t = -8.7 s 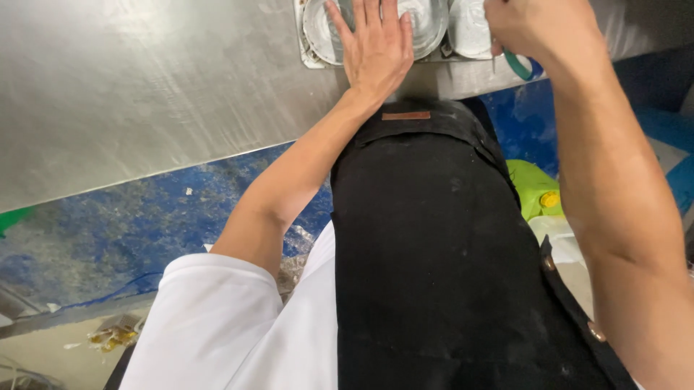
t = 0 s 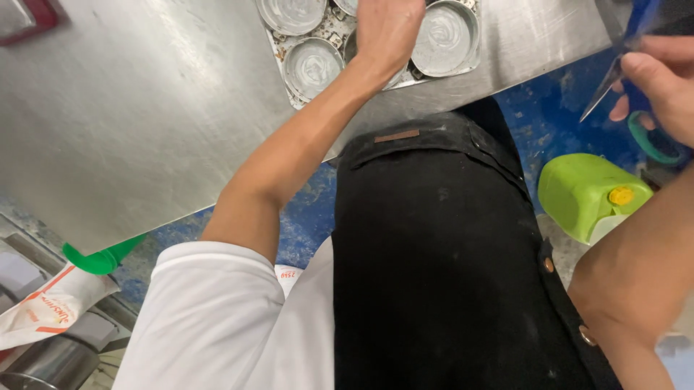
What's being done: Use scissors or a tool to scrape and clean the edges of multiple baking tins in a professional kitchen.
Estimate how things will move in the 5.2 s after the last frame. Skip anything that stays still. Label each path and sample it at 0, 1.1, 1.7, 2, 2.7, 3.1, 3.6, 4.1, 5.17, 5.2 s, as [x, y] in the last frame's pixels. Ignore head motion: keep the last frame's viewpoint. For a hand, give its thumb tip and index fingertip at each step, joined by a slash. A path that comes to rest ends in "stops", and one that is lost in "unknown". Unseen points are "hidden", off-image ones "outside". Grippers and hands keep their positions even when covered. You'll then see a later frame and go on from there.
blue and green scissors: [629, 52] [592, 30] [632, 40] [600, 52] [432, 8] [420, 49] [405, 61] [388, 57] [590, 66] [581, 57]
metal tray of round baking tins: hidden hidden [331, 16] [297, 34] [286, 56] [285, 62] [285, 65] [285, 65] [312, 72] [312, 72]
right hand: [629, 59]/[614, 74] [591, 40]/[586, 38] [633, 48]/[623, 39] [593, 64]/[585, 64] [427, 8]/[432, 23] [418, 55]/[417, 57] [406, 69]/[408, 71] [392, 66]/[393, 63] [610, 84]/[599, 66] [590, 78]/[582, 60]

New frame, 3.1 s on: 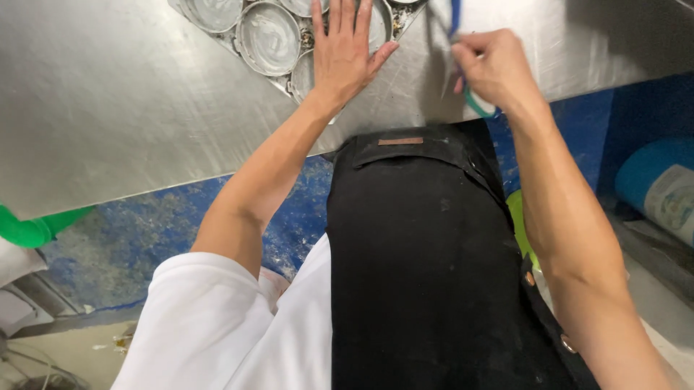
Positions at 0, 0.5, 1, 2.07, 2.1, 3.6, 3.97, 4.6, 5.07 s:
blue and green scissors: [455, 43] [438, 52] [429, 42] [622, 89] [616, 79] [420, 24] [460, 26] outside [412, 92]
metal tray of round baking tins: [298, 30] [299, 32] [296, 33] [309, 62] stops
left hand: [395, 41]/outside [397, 40]/outside [389, 45]/outside [556, 134]/[544, 141] [554, 138]/[553, 140] [415, 83]/[420, 65] [395, 66]/[397, 18] [516, 83]/[517, 79] [391, 129]/[396, 113]
right hand: [454, 49]/[448, 52] [439, 60]/[437, 63] [432, 52]/[430, 50] [639, 108]/[627, 91] [623, 99]/[614, 82] [442, 27]/[437, 34] [473, 33]/[470, 29] [622, 22]/[610, 29] [428, 105]/[427, 100]

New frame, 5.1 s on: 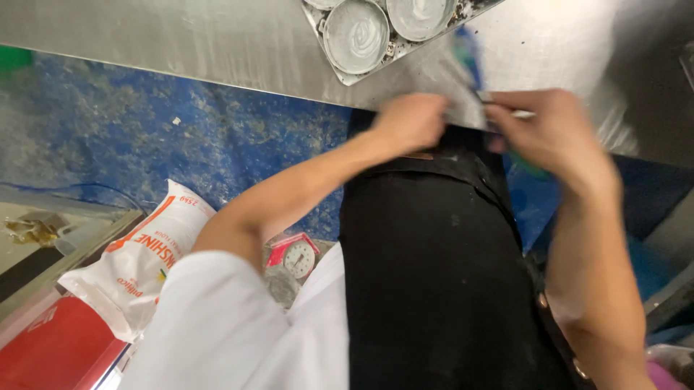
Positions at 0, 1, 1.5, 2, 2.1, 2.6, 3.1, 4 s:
blue and green scissors: [483, 95] [451, 71] [522, 77] [482, 43] [481, 35] [475, 46] [475, 50] [439, 67]
left hand: [434, 122]/[444, 109] [398, 75]/[392, 46] [389, 62]/[387, 55] [458, 108]/[470, 92] [444, 94]/[453, 73] [418, 69]/[408, 35] [416, 70]/[403, 35] [408, 58]/[404, 37]
right hand: [494, 114]/[490, 109] [460, 75]/[456, 71] [532, 86]/[532, 81] [491, 46]/[487, 43] [491, 43]/[487, 44] [484, 51]/[480, 52] [485, 56]/[482, 53] [446, 72]/[438, 70]

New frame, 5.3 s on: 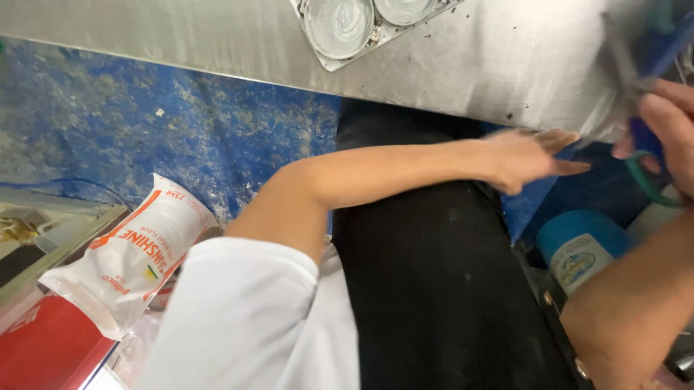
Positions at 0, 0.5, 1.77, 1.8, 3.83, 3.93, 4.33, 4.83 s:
blue and green scissors: [640, 92] [616, 148] [589, 265] [590, 265] [572, 47] [567, 39] [561, 52] [579, 57]
metal tray of round baking tins: [363, 19] outside outside stops
left hand: [516, 171]/[564, 160] [394, 55]/[396, 25] [608, 200]/[591, 203] [609, 207]/[596, 205] unknown
right hand: [641, 102]/[619, 97] [624, 159]/[621, 147] [595, 270]/[574, 263] [593, 269]/[572, 263] [574, 62]/[555, 65] [570, 58]/[555, 70] [564, 70]/[550, 83] [581, 74]/[562, 89]

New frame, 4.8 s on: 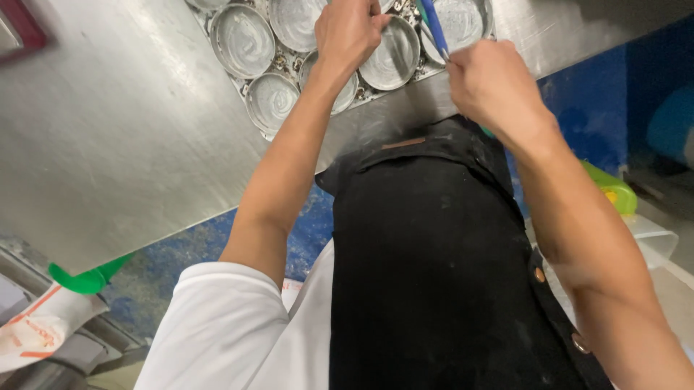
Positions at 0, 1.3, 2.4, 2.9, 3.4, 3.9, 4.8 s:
blue and green scissors: [446, 56] [424, 74] [489, 114] [550, 111] [587, 111] [481, 59] [373, 49]
left hand: [388, 19]/[375, 22] [388, 24]/[375, 23] [424, 88]/[426, 77] [466, 113]/[472, 102] [487, 158]/[534, 133] [379, 51]/[373, 39] [342, 95]/[340, 120]
right hand: [455, 68]/[455, 83] [434, 98]/[439, 80] [492, 125]/[487, 116] [553, 116]/[543, 114] [593, 116]/[576, 124] [486, 68]/[482, 57] [386, 51]/[387, 46]

